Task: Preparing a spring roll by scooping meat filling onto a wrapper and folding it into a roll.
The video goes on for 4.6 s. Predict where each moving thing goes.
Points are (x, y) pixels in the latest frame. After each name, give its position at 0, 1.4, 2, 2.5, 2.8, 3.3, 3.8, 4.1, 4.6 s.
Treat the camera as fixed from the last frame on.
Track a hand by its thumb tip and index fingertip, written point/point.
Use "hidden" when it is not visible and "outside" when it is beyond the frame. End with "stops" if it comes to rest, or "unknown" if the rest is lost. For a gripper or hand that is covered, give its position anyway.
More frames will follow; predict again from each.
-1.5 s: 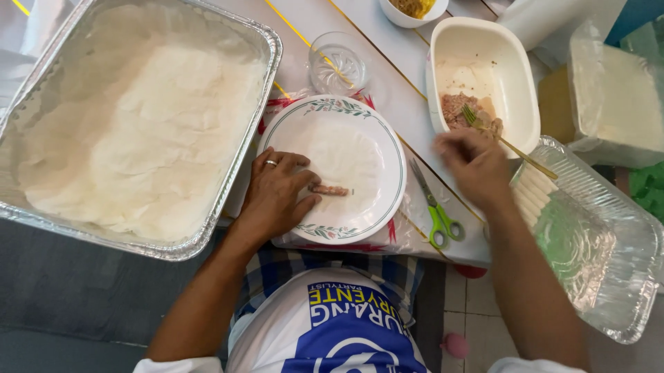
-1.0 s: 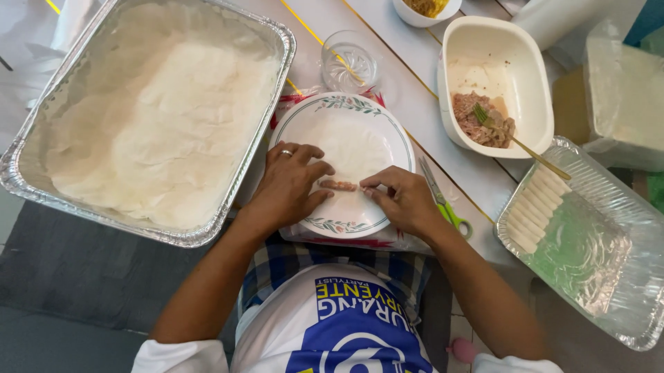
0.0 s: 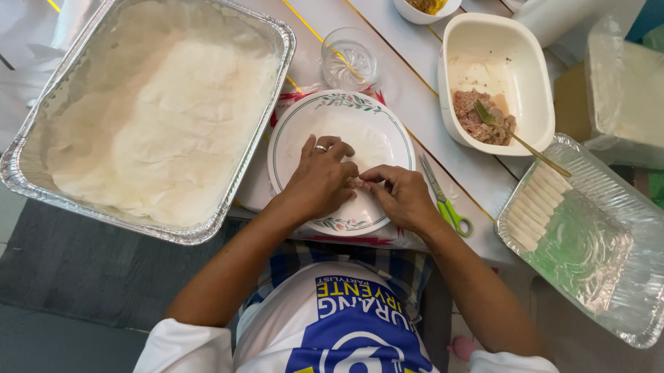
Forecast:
right hand: (368, 183)/(360, 179) (382, 180)/(376, 175) (508, 116)/(511, 109) (505, 120)/(502, 97) (437, 161)/(436, 149) (366, 188)/(357, 182) (373, 182)/(364, 176) (365, 183)/(357, 179) (362, 184)/(354, 180)

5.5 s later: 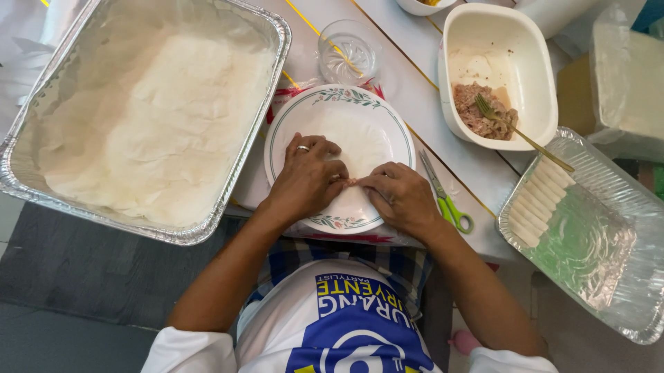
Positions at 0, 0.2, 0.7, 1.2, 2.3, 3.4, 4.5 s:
left hand: (345, 184)/(344, 178) (344, 184)/(345, 178) (346, 183)/(345, 178) (345, 183)/(344, 178) (345, 185)/(346, 179) (344, 183)/(345, 178) (305, 183)/(309, 170)
right hand: (367, 185)/(361, 183) (365, 188)/(359, 186) (361, 184)/(355, 179) (373, 183)/(367, 168) (355, 183)/(353, 179) (372, 185)/(363, 180) (348, 186)/(344, 173)

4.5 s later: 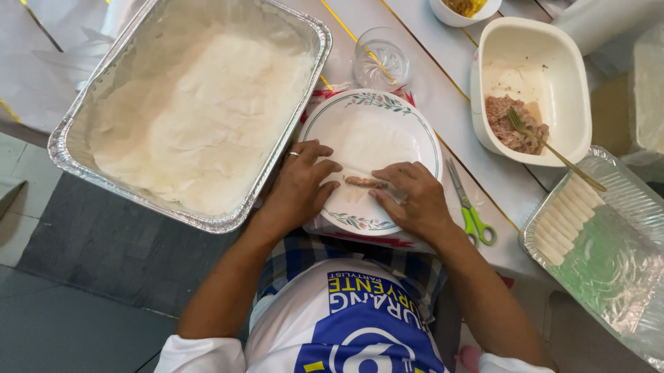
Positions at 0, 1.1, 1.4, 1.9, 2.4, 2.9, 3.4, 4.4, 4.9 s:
left hand: (334, 182)/(339, 170) (337, 189)/(338, 177) (339, 188)/(339, 176) (339, 189)/(338, 176) (339, 189)/(338, 176) (334, 198)/(338, 180) (347, 191)/(348, 184) (349, 170)/(354, 163) (349, 167)/(354, 159)
right hand: (376, 188)/(373, 175) (371, 185)/(369, 177) (371, 187)/(374, 176) (393, 184)/(388, 178) (389, 191)/(388, 172) (378, 196)/(373, 183) (382, 188)/(377, 174) (373, 192)/(370, 187) (372, 185)/(370, 174)

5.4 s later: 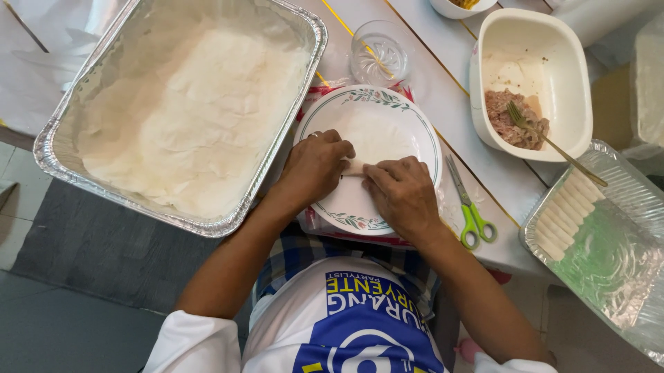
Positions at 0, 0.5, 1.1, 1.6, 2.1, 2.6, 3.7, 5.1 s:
left hand: (346, 163)/(351, 157) (356, 171)/(359, 166) (363, 175)/(365, 173) (362, 171)/(367, 174) (359, 175)/(369, 168) (357, 174)/(361, 171) (373, 175)/(374, 175) (372, 175)/(372, 177)
right hand: (368, 176)/(366, 168) (370, 179)/(370, 164) (386, 183)/(387, 163) (388, 185)/(389, 176) (392, 186)/(392, 180) (374, 180)/(373, 171) (399, 185)/(397, 181) (394, 182)/(387, 180)

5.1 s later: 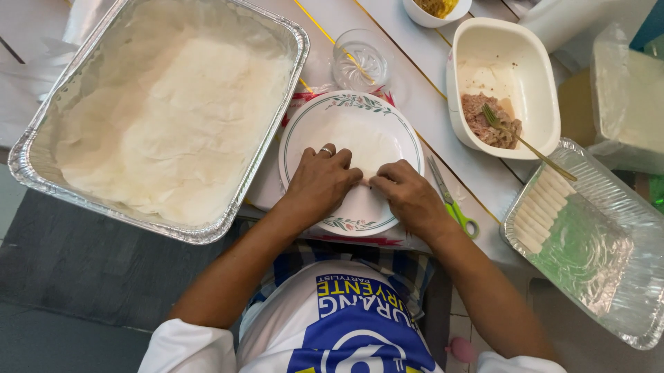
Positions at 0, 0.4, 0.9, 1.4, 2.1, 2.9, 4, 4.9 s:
left hand: (357, 177)/(358, 179) (358, 176)/(359, 178) (356, 175)/(358, 178) (358, 177)/(356, 179) (353, 184)/(362, 152) (356, 179)/(360, 175) stops
right hand: (379, 183)/(371, 182) (378, 180)/(385, 172) (375, 180)/(395, 152) (371, 173)/(391, 141) (361, 192)/(369, 164) (368, 163)/(364, 154) (369, 165)/(365, 146) (372, 180)/(367, 174)

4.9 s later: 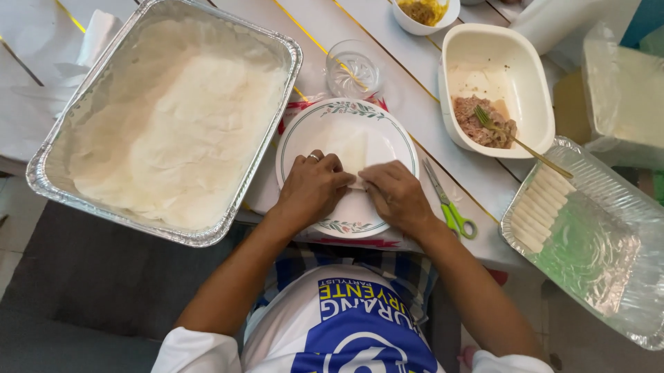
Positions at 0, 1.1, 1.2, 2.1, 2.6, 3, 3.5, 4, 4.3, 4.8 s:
left hand: (349, 185)/(353, 182) (314, 185)/(318, 175) (313, 183)/(317, 178) (307, 171)/(312, 174) (325, 171)/(325, 169) (338, 180)/(343, 158) (339, 182)/(345, 179) (332, 191)/(345, 163) (338, 185)/(345, 164) (333, 178)/(340, 162)
right hand: (365, 182)/(360, 177) (344, 190)/(339, 176) (342, 189)/(335, 176) (337, 188)/(327, 175) (342, 192)/(330, 173) (345, 202)/(345, 171) (357, 197)/(356, 173) (357, 176)/(349, 164) (349, 170)/(347, 162) (355, 177)/(352, 155)

